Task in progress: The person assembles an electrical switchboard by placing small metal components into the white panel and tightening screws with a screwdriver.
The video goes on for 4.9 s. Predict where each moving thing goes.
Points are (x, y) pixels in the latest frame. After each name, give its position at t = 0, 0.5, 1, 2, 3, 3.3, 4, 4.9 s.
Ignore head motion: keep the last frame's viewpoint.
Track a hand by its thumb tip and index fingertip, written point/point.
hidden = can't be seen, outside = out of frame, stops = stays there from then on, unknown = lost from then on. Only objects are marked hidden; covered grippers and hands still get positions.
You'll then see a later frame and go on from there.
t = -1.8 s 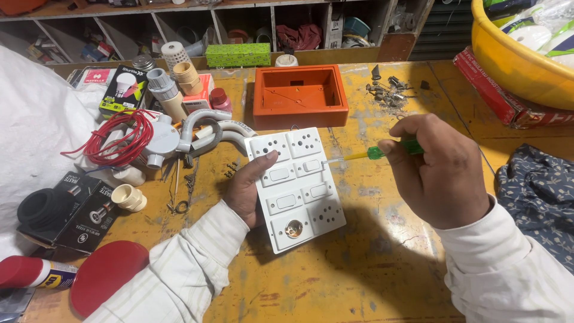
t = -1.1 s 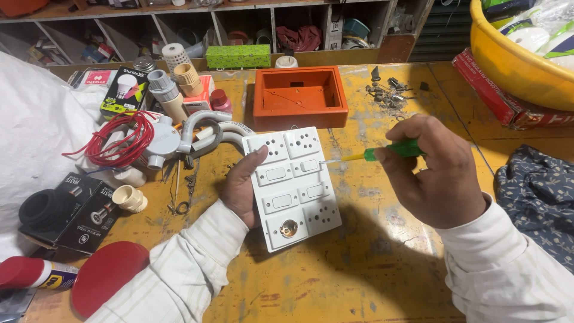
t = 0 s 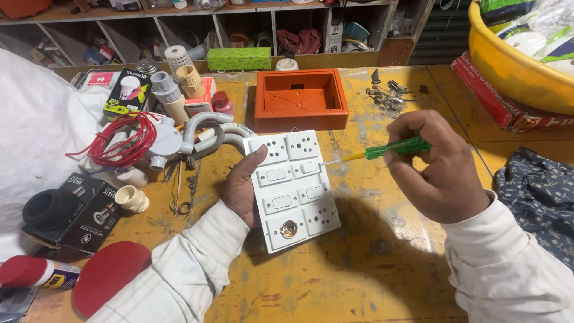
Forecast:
white switchboard panel: (292, 190) (293, 189) (294, 189) (294, 189) (296, 183) (300, 183) (319, 203) (395, 216)
green-handled screwdriver: (375, 153) (377, 154) (379, 152) (381, 152) (375, 155) (355, 156) stops
left hand: (262, 148)/(294, 147) (264, 149)/(293, 146) (266, 150)/(293, 148) (269, 151)/(295, 149) (270, 152)/(295, 148) (272, 154)/(302, 148) (258, 146)/(309, 154) (275, 148)/(278, 150)
right hand: (393, 156)/(397, 136) (388, 149)/(396, 136) (387, 143)/(401, 136) (393, 155)/(400, 129) (381, 163)/(392, 158) (353, 163)/(346, 160) (355, 173)/(349, 179) (400, 176)/(401, 179)

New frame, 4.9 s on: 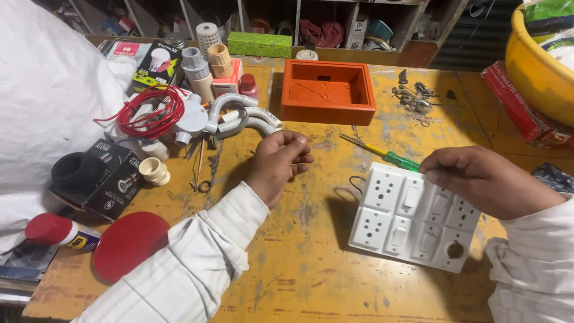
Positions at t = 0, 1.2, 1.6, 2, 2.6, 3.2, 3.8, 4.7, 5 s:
white switchboard panel: (417, 218) (391, 220) (377, 241) (371, 242) (370, 240) (371, 242) (367, 202) (359, 204) (359, 204)
left hand: (302, 139)/(305, 141) (338, 178)/(350, 176) (346, 193)/(357, 192) (347, 206)/(357, 200) (347, 205)/(357, 197) (348, 202)/(358, 189) (341, 178)/(343, 171) (334, 171)/(341, 167) (335, 172)/(341, 167)
right hand: (427, 179)/(426, 182) (405, 166)/(405, 174) (380, 197)/(368, 191) (378, 197)/(368, 186) (373, 193)/(365, 175) (366, 201)/(359, 197) (370, 166)/(373, 166) (359, 181)/(360, 174) (360, 183)/(361, 175)

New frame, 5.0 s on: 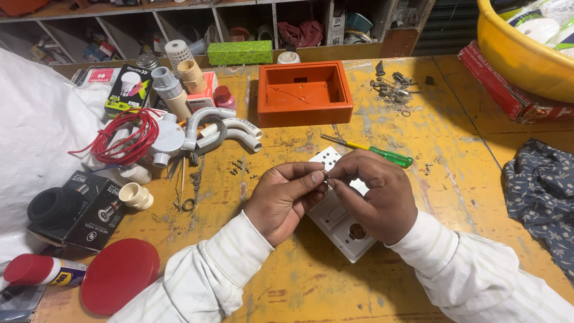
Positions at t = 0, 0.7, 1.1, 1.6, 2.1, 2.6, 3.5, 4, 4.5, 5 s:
white switchboard panel: (339, 206) (339, 206) (339, 206) (339, 206) (339, 206) (339, 206) (339, 206) (339, 206) (339, 206) (336, 184)
left hand: (313, 176)/(319, 169) (313, 175)/(321, 168) (315, 179)/(321, 171) (326, 183)/(321, 164) (325, 184)/(319, 164) (325, 185)/(320, 168) (324, 188)/(321, 171) (250, 140)/(248, 128) (285, 187)/(277, 185) (293, 178)/(303, 162)
right hand: (338, 185)/(337, 177) (338, 184)/(338, 176) (336, 183)/(335, 177) (338, 182)/(337, 177) (337, 181)/(335, 183) (340, 184)/(339, 186) (339, 175)/(340, 193) (363, 150)/(362, 171) (378, 160)/(379, 157) (370, 181)/(365, 179)

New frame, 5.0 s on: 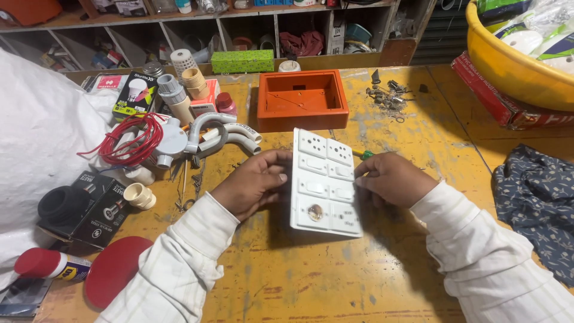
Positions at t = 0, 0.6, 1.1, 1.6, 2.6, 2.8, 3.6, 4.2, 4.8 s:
white switchboard panel: (325, 184) (310, 173) (304, 175) (305, 174) (302, 175) (300, 173) (300, 177) (298, 177) (300, 170)
green-handled screwdriver: (365, 155) (378, 142) (350, 153) (352, 153) (324, 141) (320, 145) (315, 149) (314, 147) (320, 139)
left hand: (286, 178)/(296, 164) (281, 164)/(290, 162) (281, 165)/(291, 160) (283, 164)/(290, 160) (283, 165)/(291, 159) (282, 163)/(291, 156) stops
right hand: (360, 182)/(356, 181) (388, 151)/(394, 143) (372, 151)/(374, 148) (372, 150)/(375, 148) (335, 137)/(333, 128) (331, 152)/(329, 141) (328, 160)/(332, 135) (330, 156)/(333, 132) (327, 148)/(333, 123)

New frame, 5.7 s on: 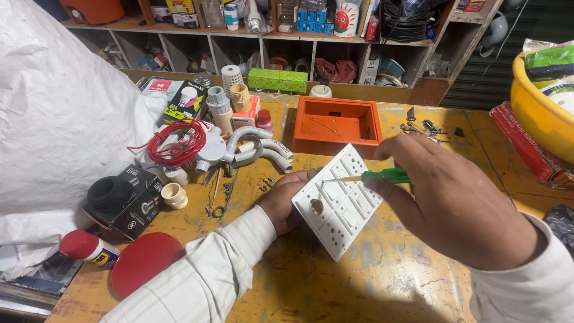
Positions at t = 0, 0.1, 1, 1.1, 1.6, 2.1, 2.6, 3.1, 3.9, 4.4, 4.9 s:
green-handled screwdriver: (370, 177) (366, 178) (368, 176) (368, 176) (366, 176) (367, 175) (365, 182) (358, 180) (429, 183) (416, 198) (404, 212)
left hand: (315, 182)/(328, 177) (315, 181)/(328, 176) (315, 183)/(326, 181) (315, 184)/(326, 181) (315, 186)/(326, 182) (315, 183)/(324, 182) (313, 180)/(327, 179) (314, 181)/(325, 178) (308, 175)/(315, 178) stops
right hand: (374, 187)/(383, 161) (372, 188)/(378, 164) (375, 182)/(378, 161) (381, 182)/(388, 162) (374, 182)/(383, 162) (374, 182)/(379, 164) (373, 185)/(377, 171) (371, 182)/(375, 166) (436, 187)/(447, 184) (352, 200)/(352, 191) (327, 191)/(325, 187)

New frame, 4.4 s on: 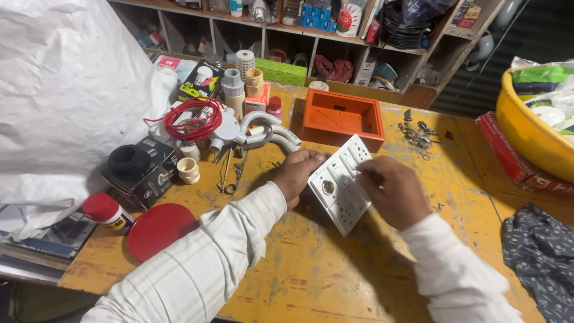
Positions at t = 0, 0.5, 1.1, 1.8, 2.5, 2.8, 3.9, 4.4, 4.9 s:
green-handled screwdriver: (415, 181) (404, 193) stops
left hand: (321, 156)/(324, 161) (323, 159)/(327, 164) (323, 162)/(318, 163) (333, 160)/(336, 160) (337, 160)/(332, 155) (342, 161)/(338, 155) (84, 207)/(43, 189) unknown
right hand: (362, 179)/(362, 171) (340, 170)/(338, 167) (349, 173)/(348, 168) (349, 169)/(347, 163) (355, 168)/(354, 166) (357, 168)/(358, 166) (353, 182)/(354, 178) (357, 180)/(357, 175) (360, 178)/(362, 174)

